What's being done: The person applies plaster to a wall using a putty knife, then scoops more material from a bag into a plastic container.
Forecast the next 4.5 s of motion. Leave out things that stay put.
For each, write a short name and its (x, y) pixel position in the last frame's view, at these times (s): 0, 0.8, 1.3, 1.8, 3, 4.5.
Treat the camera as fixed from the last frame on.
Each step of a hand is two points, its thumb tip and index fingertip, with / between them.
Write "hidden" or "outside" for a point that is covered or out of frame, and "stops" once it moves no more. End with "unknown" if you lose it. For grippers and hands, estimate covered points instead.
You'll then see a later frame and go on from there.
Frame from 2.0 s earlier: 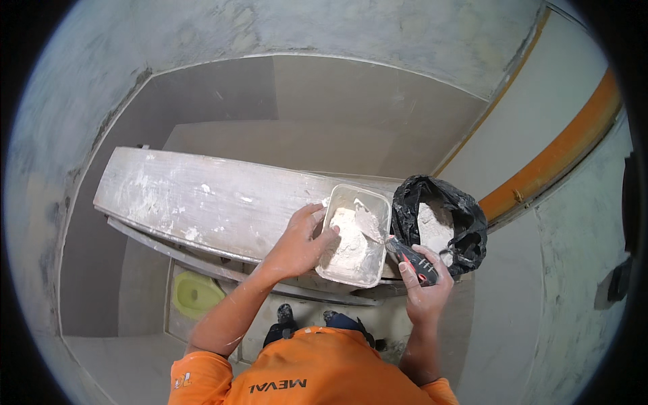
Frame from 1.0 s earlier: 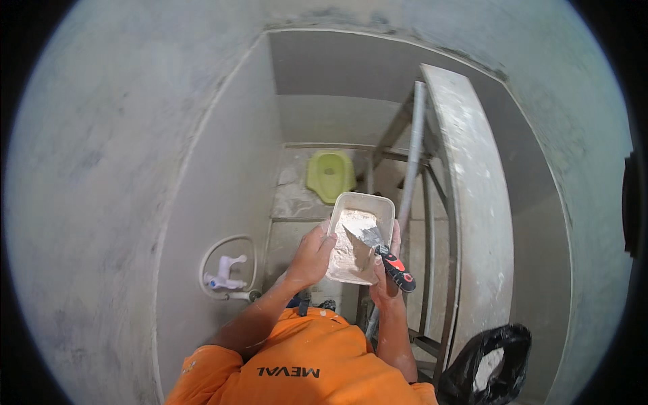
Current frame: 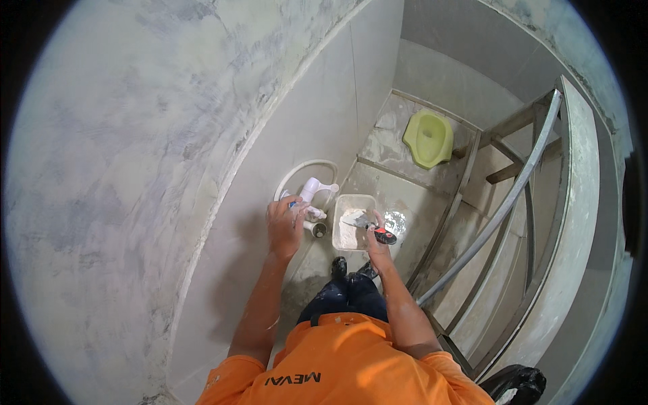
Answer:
rectangular plastic container of plaster: (354, 222) (290, 218) (285, 226) (331, 248) (427, 387) outside
putty knife with black and red handle: (371, 228) (306, 224) (302, 232) (349, 260) hidden outside
white tap lever with blue cap: (304, 209) (291, 205) (293, 201) (301, 208) stops
left hand: (304, 213)/(306, 204) (250, 215)/(256, 208) (242, 218)/(246, 213) (260, 264)/(259, 254) (393, 378)/(439, 375) (384, 379)/(426, 379)
right hand: (369, 227)/(374, 213) (300, 222)/(308, 210) (296, 232)/(306, 218) (345, 261)/(357, 242) unknown

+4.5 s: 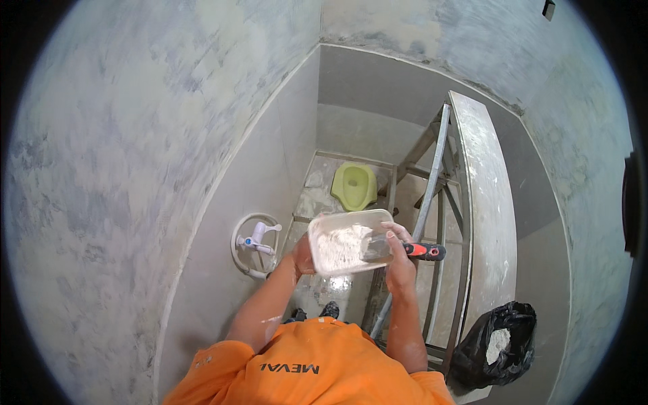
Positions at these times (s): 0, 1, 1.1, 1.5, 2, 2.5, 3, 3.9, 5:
rectangular plastic container of plaster: (351, 243) (290, 258) (286, 258) (258, 262) (250, 268) (236, 261) (230, 245) (224, 243) (294, 229)
putty knife with black and red handle: (401, 249) (291, 252) (278, 267) (259, 280) (250, 280) (224, 250) (218, 233) (216, 240) (301, 246)
left hand: (317, 219)/(345, 227) (272, 249)/(290, 245) (266, 249)/(285, 245) (241, 258)/(259, 251) (238, 261)/(255, 259) (223, 253)/(236, 250) (221, 240)/(230, 234) (218, 242)/(225, 236) (277, 221)/(294, 216)
right hand: (388, 235)/(382, 227) (295, 263)/(292, 250) (285, 273)/(277, 260) (265, 288)/(259, 279) (256, 283)/(248, 275) (221, 250)/(224, 248) (212, 233)/(215, 229) (213, 242)/(213, 234) (306, 260)/(304, 244)

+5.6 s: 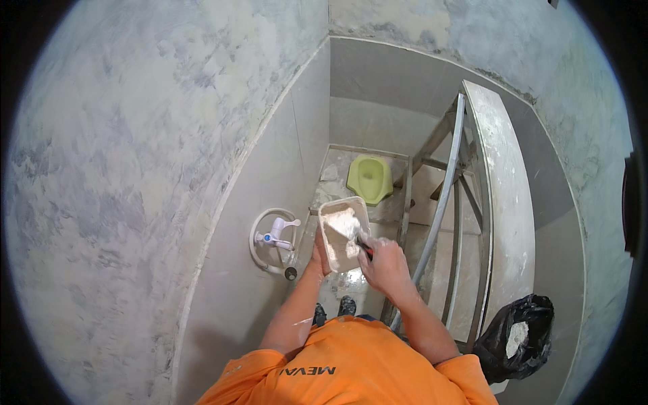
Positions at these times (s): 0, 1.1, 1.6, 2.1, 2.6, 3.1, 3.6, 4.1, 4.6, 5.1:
rectangular plastic container of plaster: (345, 234) (284, 253) (249, 248) (245, 246) (244, 240) (270, 242) (328, 233) (351, 221) (371, 208) (396, 205)
putty knife with black and red handle: (357, 239) (282, 256) (238, 242) (234, 236) (235, 231) (266, 245) (330, 223) (378, 229) (388, 248) (413, 225)
left hand: (321, 221)/(342, 216) (275, 249)/(285, 242) (242, 245)/(249, 238) (235, 241)/(244, 235) (236, 235)/(244, 229) (257, 237)/(269, 234) (312, 221)/(327, 220) (331, 211)/(350, 206) (343, 199)/(367, 194) (369, 197)/(392, 193)
right hand: (361, 256)/(362, 238) (288, 263)/(285, 257) (231, 243)/(247, 244) (229, 228)/(237, 226) (233, 228)/(234, 225) (265, 250)/(270, 244) (337, 236)/(339, 222) (385, 245)/(387, 232) (391, 253)/(387, 261) (422, 228)/(416, 235)

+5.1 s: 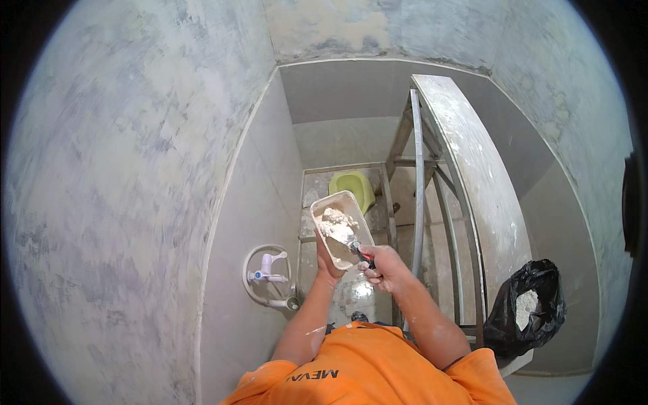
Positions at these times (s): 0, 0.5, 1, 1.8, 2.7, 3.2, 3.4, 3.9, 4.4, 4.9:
rectangular plastic container of plaster: (342, 229) (330, 240) (320, 251) (301, 252) (301, 258) (267, 268) (277, 271) (262, 300) (240, 310) (242, 309)
putty knife with black and red handle: (353, 246) (348, 268) (329, 278) (320, 260) (322, 288) (286, 294) (286, 299) (259, 318) (233, 319) (228, 309)
left hand: (314, 229)/(337, 219) (303, 244)/(328, 234) (294, 255)/(316, 244) (275, 254)/(296, 243) (271, 259)/(296, 248) (241, 273)/(261, 260) (250, 273)/(271, 262) (246, 299)/(260, 293) (234, 314)/(242, 309) (235, 311)/(241, 307)
right hand: (362, 247)/(359, 254) (357, 285)/(350, 273) (339, 291)/(340, 287) (328, 271)/(334, 264) (329, 290)/(329, 299) (305, 307)/(297, 294) (302, 309)/(294, 300) (271, 325)/(271, 319) (234, 320)/(236, 317) (221, 302)/(226, 298)

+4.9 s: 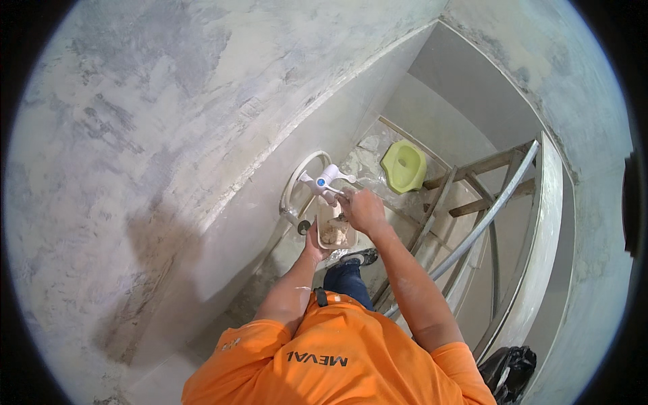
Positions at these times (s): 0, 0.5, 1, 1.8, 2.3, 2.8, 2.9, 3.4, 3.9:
rectangular plastic container of plaster: (336, 220) (345, 186) (357, 196) (421, 216) (439, 236) (461, 243) (461, 243) (457, 232) (452, 233)
putty knife with black and red handle: (342, 216) (356, 165) (363, 196) (455, 238) (478, 240) (501, 240) (496, 244) (488, 240) (468, 277)
white tap lever with blue cap: (330, 188) (332, 175) (332, 186) stops
left hand: (321, 217)/(337, 217) (333, 182)/(347, 179) (342, 190)/(357, 189) (402, 204)/(421, 206) (421, 214)/(436, 222) (450, 222)/(459, 230) (450, 222)/(461, 230) (442, 213)/(458, 217) (434, 220)/(448, 219)
right hand: (340, 198)/(348, 196) (350, 147)/(347, 144) (366, 206)/(366, 194) (460, 249)/(459, 238) (477, 255)/(474, 254) (503, 253)/(500, 253) (495, 261)/(492, 263) (492, 260)/(490, 253) (469, 281)/(464, 290)

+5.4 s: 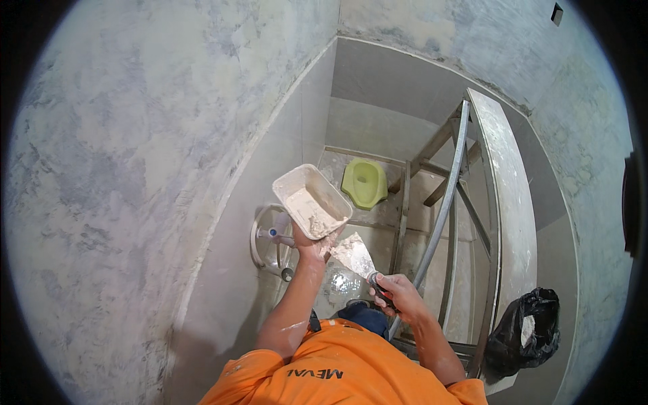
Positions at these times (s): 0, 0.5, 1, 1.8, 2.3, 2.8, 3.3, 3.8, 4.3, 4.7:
rectangular plastic container of plaster: (312, 201) (314, 209) (319, 201) (331, 200) (323, 201) (352, 228) (339, 235) (320, 227) (348, 227) (358, 220)
putty knife with black and red handle: (371, 276) (358, 245) (378, 270) (368, 265) (404, 245) (363, 234) (351, 234) (368, 251) (375, 262) (379, 263)
left hand: (293, 209)/(314, 197) (293, 223)/(319, 207) (294, 214)/(321, 194) (322, 214)/(343, 198) (291, 207)/(310, 189) (322, 224)/(346, 216) (307, 227)/(331, 220) (293, 226)/(310, 214) (321, 219)/(340, 212) (331, 217)/(348, 212)
right hand: (378, 274)/(374, 294) (365, 270)/(367, 245) (379, 289)/(383, 268) (380, 266)/(366, 276) (410, 259)/(413, 242) (373, 257)/(370, 238) (362, 255)/(361, 243) (377, 267)/(375, 250) (383, 267)/(381, 255) (389, 263)/(380, 265)

